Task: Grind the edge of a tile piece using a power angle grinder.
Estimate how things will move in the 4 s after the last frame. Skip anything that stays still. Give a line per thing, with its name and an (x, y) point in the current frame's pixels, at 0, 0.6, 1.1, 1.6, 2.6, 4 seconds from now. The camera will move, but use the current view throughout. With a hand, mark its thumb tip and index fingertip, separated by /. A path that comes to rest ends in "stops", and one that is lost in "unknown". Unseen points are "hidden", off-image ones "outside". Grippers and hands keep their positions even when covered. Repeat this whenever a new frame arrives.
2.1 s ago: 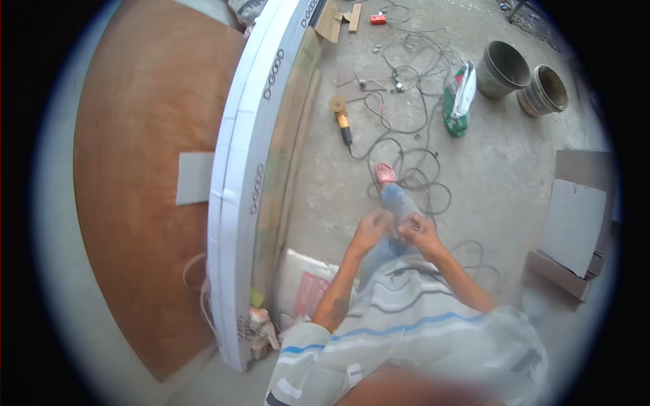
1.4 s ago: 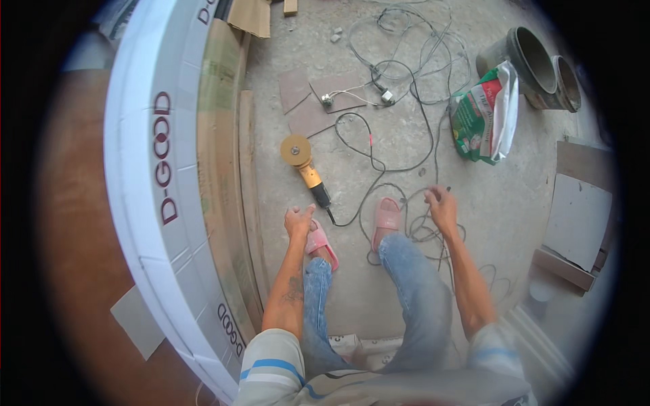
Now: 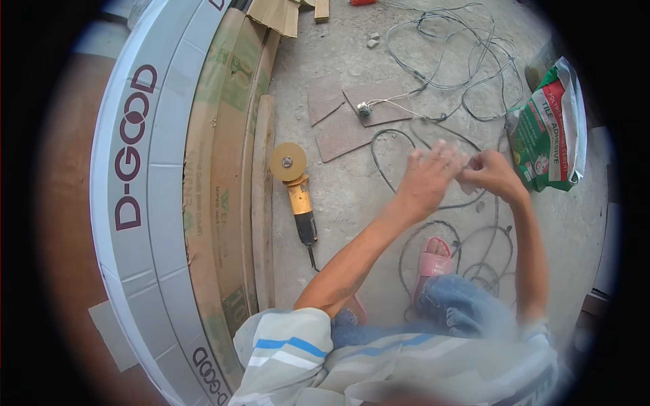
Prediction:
yellow and black angle grinder: (299, 197) (299, 197) (299, 197) (299, 197) (299, 197) (288, 208)
black plug with white adapter: hidden (375, 145) (367, 119) (440, 138) (436, 158) (459, 235)
small socket with white wires: (364, 109) (364, 109) (382, 105) (436, 138) (450, 162) hidden
left hand: (443, 179)/(461, 157) (378, 171)/(379, 176) (368, 159)/(360, 156) (407, 156)/(400, 143) (412, 164)/(409, 163) (323, 208)/(297, 202)
right hand: (465, 176)/(474, 180) (389, 115)/(400, 94) (387, 119)/(393, 103) (434, 150)/(438, 130) (449, 172)/(448, 153) (458, 221)/(469, 206)

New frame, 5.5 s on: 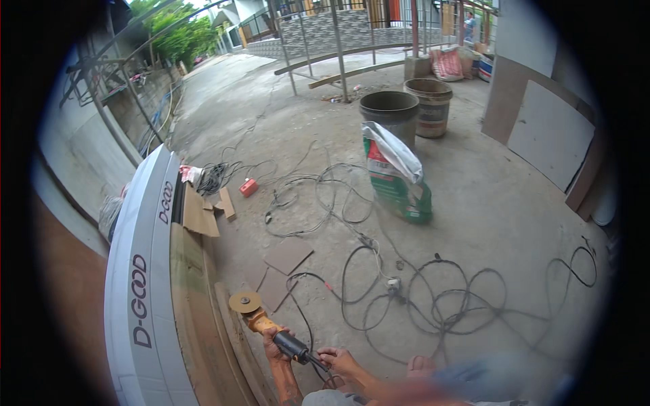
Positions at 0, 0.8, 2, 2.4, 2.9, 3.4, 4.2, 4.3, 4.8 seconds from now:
yellow and black angle grinder: (266, 326) (284, 328) (291, 325) (298, 318) (294, 330) stops
left hand: (272, 328)/(280, 327) (293, 332)/(301, 329) (303, 335)/(311, 332) (310, 331)/(317, 328) (304, 338)/(310, 334) stops
right hand: (320, 356)/(318, 352) (328, 313)/(327, 310) (308, 300)/(311, 306) (316, 295)/(320, 302) (308, 305)/(311, 313) (311, 305)/(313, 311) (310, 306)/(315, 311) (311, 306)/(316, 311) (321, 308)/(321, 311)

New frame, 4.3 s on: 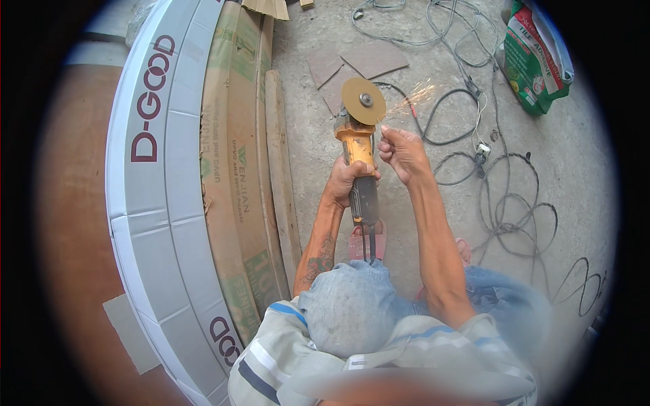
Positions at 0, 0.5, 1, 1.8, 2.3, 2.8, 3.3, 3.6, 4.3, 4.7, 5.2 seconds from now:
thin metal nail: (381, 124) (387, 125) (393, 127) (390, 124) (389, 125) (391, 126) stops
right hand: (384, 126)/(387, 135) (401, 134)/(399, 137) (397, 133)/(396, 132) (390, 128)/(394, 125) (393, 131)/(390, 132) (394, 129)/(390, 134) (397, 128)/(391, 137) (394, 131)/(391, 137) stops

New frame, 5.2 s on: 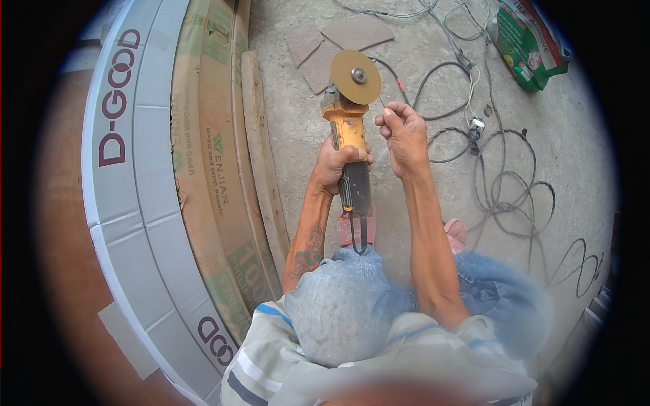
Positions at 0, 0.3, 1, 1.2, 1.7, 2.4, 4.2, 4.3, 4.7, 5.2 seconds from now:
thin metal nail: (383, 104) (391, 99) (392, 94) (390, 95) (385, 96) (390, 102) (388, 96) (388, 96) (383, 97) (390, 97)
right hand: (383, 109)/(384, 106) (395, 105)/(389, 109) (399, 93)/(395, 108) (395, 95)/(393, 108) (389, 97)/(388, 107) (393, 105)/(393, 102) (393, 96)/(388, 109) (393, 96)/(388, 109) (388, 100)/(387, 105) (393, 101)/(392, 98)

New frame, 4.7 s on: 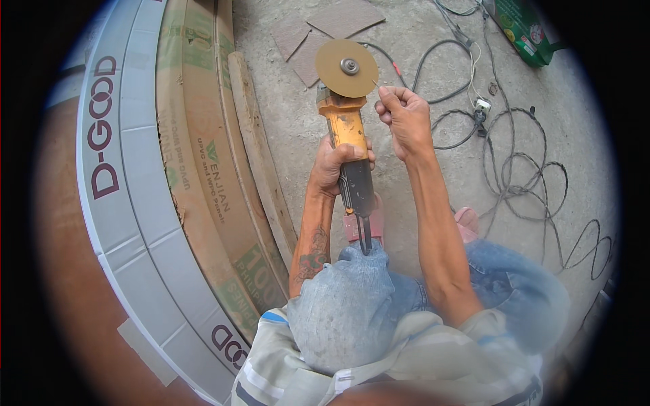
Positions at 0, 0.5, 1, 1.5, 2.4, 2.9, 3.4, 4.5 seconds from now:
yellow and black angle grinder: (346, 129) (345, 127) (345, 127) (345, 127) (347, 127) (345, 129) (340, 133) (325, 150)
thin metal nail: (376, 84) (384, 85) (373, 86) (373, 86) (375, 84) (381, 91) (387, 97) hidden
left hand: (358, 148)/(365, 138) (358, 146)/(364, 136) (358, 147)/(365, 136) (357, 148)/(364, 137) (358, 148)/(365, 139) (359, 150)/(365, 141) (344, 152)/(358, 136) (332, 173)/(332, 169)
right hand: (382, 88)/(381, 93) (387, 88)/(386, 85) (383, 88)/(381, 91) (385, 84)/(379, 98) (378, 91)/(378, 95) (390, 91)/(388, 103) (393, 102)/(392, 96) (339, 168)/(344, 151)

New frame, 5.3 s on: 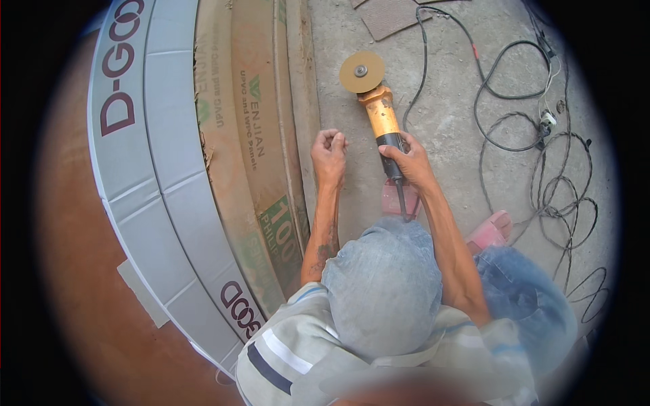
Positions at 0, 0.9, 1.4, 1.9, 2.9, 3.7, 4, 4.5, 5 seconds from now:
left hand: (342, 134)/(340, 132) (342, 95)/(336, 93) (346, 96)/(335, 94) (347, 96)/(334, 92) (338, 95)/(328, 93) (348, 95)/(338, 96) (352, 97)/(339, 97) (353, 97)/(340, 94) (347, 98)/(336, 91)

